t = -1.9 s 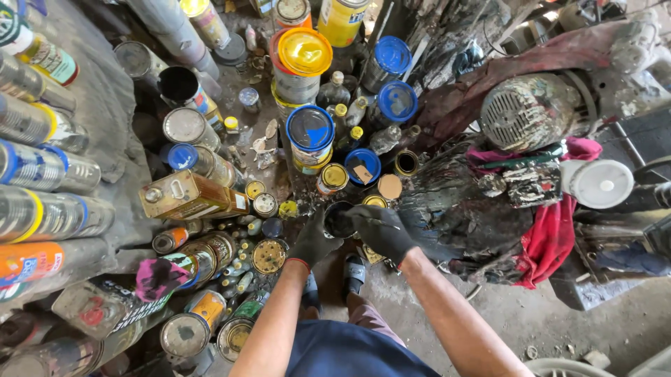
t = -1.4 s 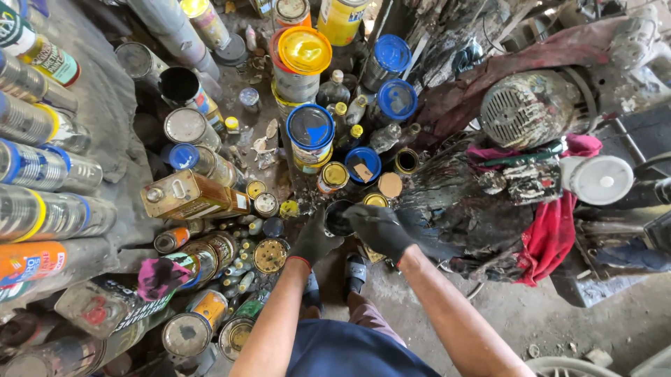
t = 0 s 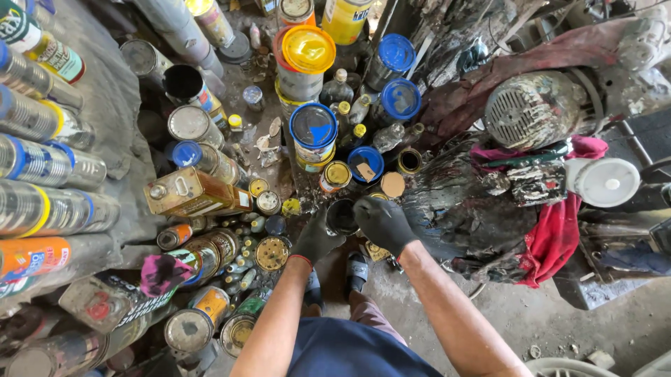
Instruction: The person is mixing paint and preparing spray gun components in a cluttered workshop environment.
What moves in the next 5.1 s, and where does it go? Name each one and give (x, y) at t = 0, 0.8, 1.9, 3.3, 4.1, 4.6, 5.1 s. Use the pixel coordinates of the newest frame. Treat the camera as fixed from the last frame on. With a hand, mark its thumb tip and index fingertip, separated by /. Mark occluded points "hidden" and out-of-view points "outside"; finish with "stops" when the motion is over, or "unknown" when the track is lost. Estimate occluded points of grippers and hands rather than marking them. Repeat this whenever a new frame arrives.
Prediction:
long paint stirring stick: (364, 210) (365, 206) (346, 162) stops
green-handled spray gun with white cup: (564, 168) (564, 168) (564, 168) (594, 150) (533, 207) (481, 229) (412, 297)
round white cup lid: (609, 183) (609, 183) (609, 183) (628, 162) (631, 202) (572, 212) (476, 285)
left hand: (343, 240)/(329, 201) (344, 238)/(328, 199) (344, 237)/(322, 199) (410, 257)/(401, 244) (510, 229)/(516, 184) (474, 261)/(460, 213) (421, 324)/(390, 281)
right hand: (354, 211)/(352, 210) (356, 208)/(356, 207) (374, 217)/(388, 189) (617, 176)/(636, 132) (594, 225)/(641, 165) (550, 235)/(567, 179) (459, 304)/(461, 250)

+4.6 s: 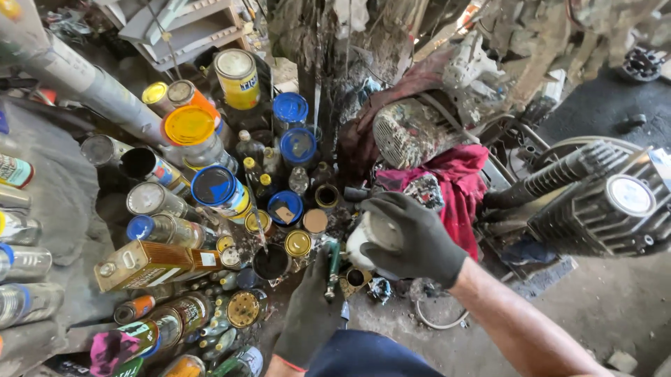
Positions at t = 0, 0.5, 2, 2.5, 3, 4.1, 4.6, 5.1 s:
green-handled spray gun with white cup: (351, 254) (304, 332) hidden hidden (222, 300) (222, 309) (212, 309) (216, 319)
round white cup lid: (384, 227) (325, 304) (455, 206) stops
stained pink straining cloth: (396, 178) (396, 178) (396, 178) (396, 178) (358, 147) (149, 296) (178, 309) (173, 316)
left hand: (340, 287)/(321, 244) (304, 357)/(275, 320) unknown
right hand: (365, 251)/(365, 201) (302, 329)/(301, 278) (451, 181)/(464, 165) (371, 167)/(375, 168) (353, 144)/(372, 130) (149, 261)/(157, 248) (178, 267)/(185, 260) (183, 280)/(194, 260)

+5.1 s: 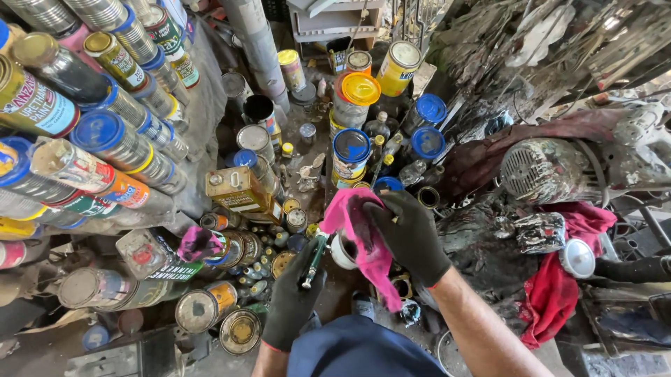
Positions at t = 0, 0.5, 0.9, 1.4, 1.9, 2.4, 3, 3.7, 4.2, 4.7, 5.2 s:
green-handled spray gun with white cup: (330, 254) (322, 267) (305, 302) hidden hidden hidden hidden (284, 346) (283, 345) (267, 339) (269, 326)
stained pink straining cloth: (361, 232) (347, 253) (319, 269) (304, 265) (296, 255) (294, 267) (281, 259) (283, 278) (284, 275) (253, 272) (254, 270)
left hand: (321, 273)/(313, 240) (311, 284)/(308, 252) (291, 294)/(268, 264) (283, 274)/(273, 244) (345, 299)/(307, 238) (324, 297)/(270, 234) (319, 287)/(245, 249) (313, 307)/(252, 258) (309, 308)/(270, 254) (280, 309)/(243, 252) (245, 314)/(212, 287)
right hand: (369, 208)/(375, 197) (357, 238)/(357, 238) (328, 253)/(329, 245) (321, 248)/(321, 241) (312, 256)/(310, 238) (288, 250)/(293, 242) (302, 246)/(299, 233) (304, 243)/(303, 245) (304, 254)/(293, 245) (275, 317)/(257, 254) (278, 310)/(261, 251)

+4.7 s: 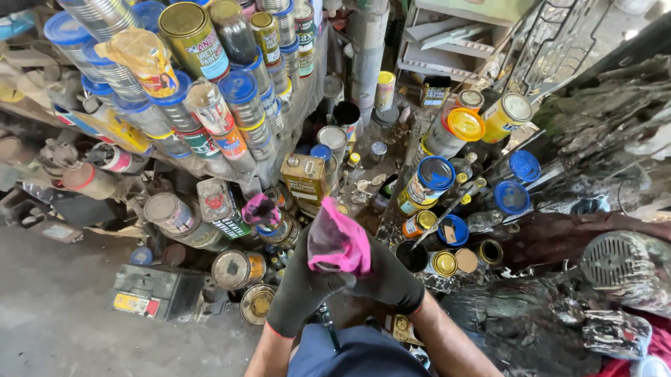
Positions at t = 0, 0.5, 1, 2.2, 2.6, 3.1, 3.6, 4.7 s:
green-handled spray gun with white cup: (328, 306) (331, 296) (323, 290) (314, 303) (311, 307) (306, 312) (308, 309) (311, 322)
left hand: (354, 283)/(331, 220) (332, 272)/(320, 234) (303, 255)/(302, 241) (355, 283)/(320, 212) (345, 261)/(298, 210) (349, 272)/(304, 214) (345, 260)/(306, 210) (363, 295)/(327, 223)
right hand: (343, 289)/(340, 227) (345, 284)/(345, 226) (340, 278)/(335, 221) (367, 269)/(347, 226) (342, 245)/(364, 222) (373, 204)/(371, 201) (373, 252)/(372, 206) (353, 284)/(347, 251)

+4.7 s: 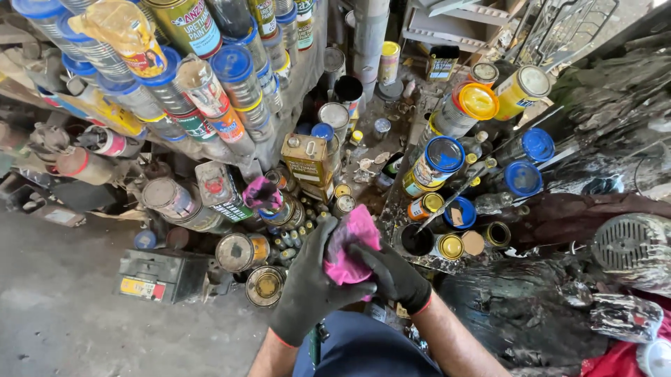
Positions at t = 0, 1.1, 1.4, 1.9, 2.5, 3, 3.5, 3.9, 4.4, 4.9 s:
long paint stirring stick: (449, 201) (449, 201) (449, 201) (449, 201) (472, 210) (484, 228) (477, 229) (468, 232) (462, 234) (489, 238)
green-handled spray gun with white cup: (320, 319) (331, 335) (327, 333) (335, 327) (335, 319) (343, 316) (341, 318) (341, 320) (348, 319) (366, 313)
stained pink straining cloth: (351, 247) (361, 268) (354, 265) (359, 262) (333, 255) (346, 251) (347, 250) (347, 250) (354, 249) (371, 245)
left hand: (371, 292)/(332, 220) (383, 301)/(361, 238) (367, 295)/(346, 238) (373, 292)/(340, 234) (349, 278)/(312, 230) (360, 274)/(328, 223) (361, 272)/(330, 221) (362, 274)/(332, 222) (370, 273)/(339, 221) (383, 267)/(354, 211)
right hand: (361, 278)/(354, 245) (373, 288)/(361, 266) (390, 247)/(356, 250) (469, 209)/(462, 210) (432, 231)/(429, 227) (447, 243)/(443, 238) (445, 244)/(443, 240) (439, 243)/(437, 241) (443, 241)/(439, 240) (463, 237)/(464, 241)

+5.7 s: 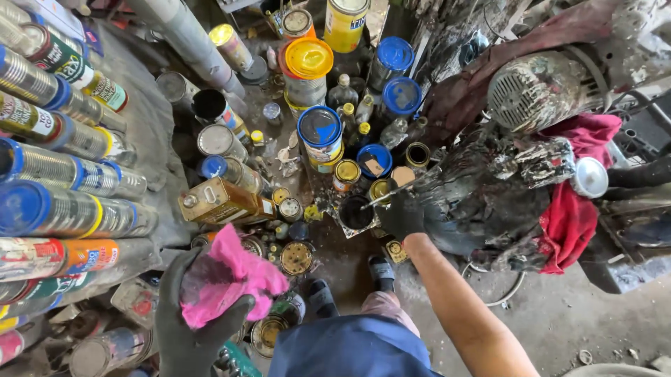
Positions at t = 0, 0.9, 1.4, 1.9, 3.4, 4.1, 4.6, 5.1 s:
open can of black paint: (355, 212) (355, 212) (355, 212) (355, 212) (344, 223) (279, 270) (241, 283) (226, 292)
long paint stirring stick: (390, 194) (397, 187) (388, 173) (387, 172) (387, 166) (286, 79) (175, 120) (131, 140)
green-handled spray gun with white cup: (231, 354) (238, 349) (237, 350) (229, 349) (215, 371) outside outside outside
stained pink straining cloth: (228, 278) (235, 275) (237, 274) (229, 278) (231, 286) (249, 281) (231, 297) (223, 304)
left hand: (248, 303)/(195, 254) (257, 298)/(210, 248) (259, 299)/(212, 247) (250, 301)/(209, 246) (251, 311)/(207, 256) (276, 307)/(225, 254) (264, 317)/(207, 267) (257, 317)/(198, 273)
right hand: (377, 204)/(392, 178) (385, 220)/(406, 190) (374, 201)/(390, 177) (363, 234)/(375, 210) (343, 243)/(353, 197) (289, 311)/(265, 224) (277, 307)/(222, 241) (236, 292)/(211, 255)

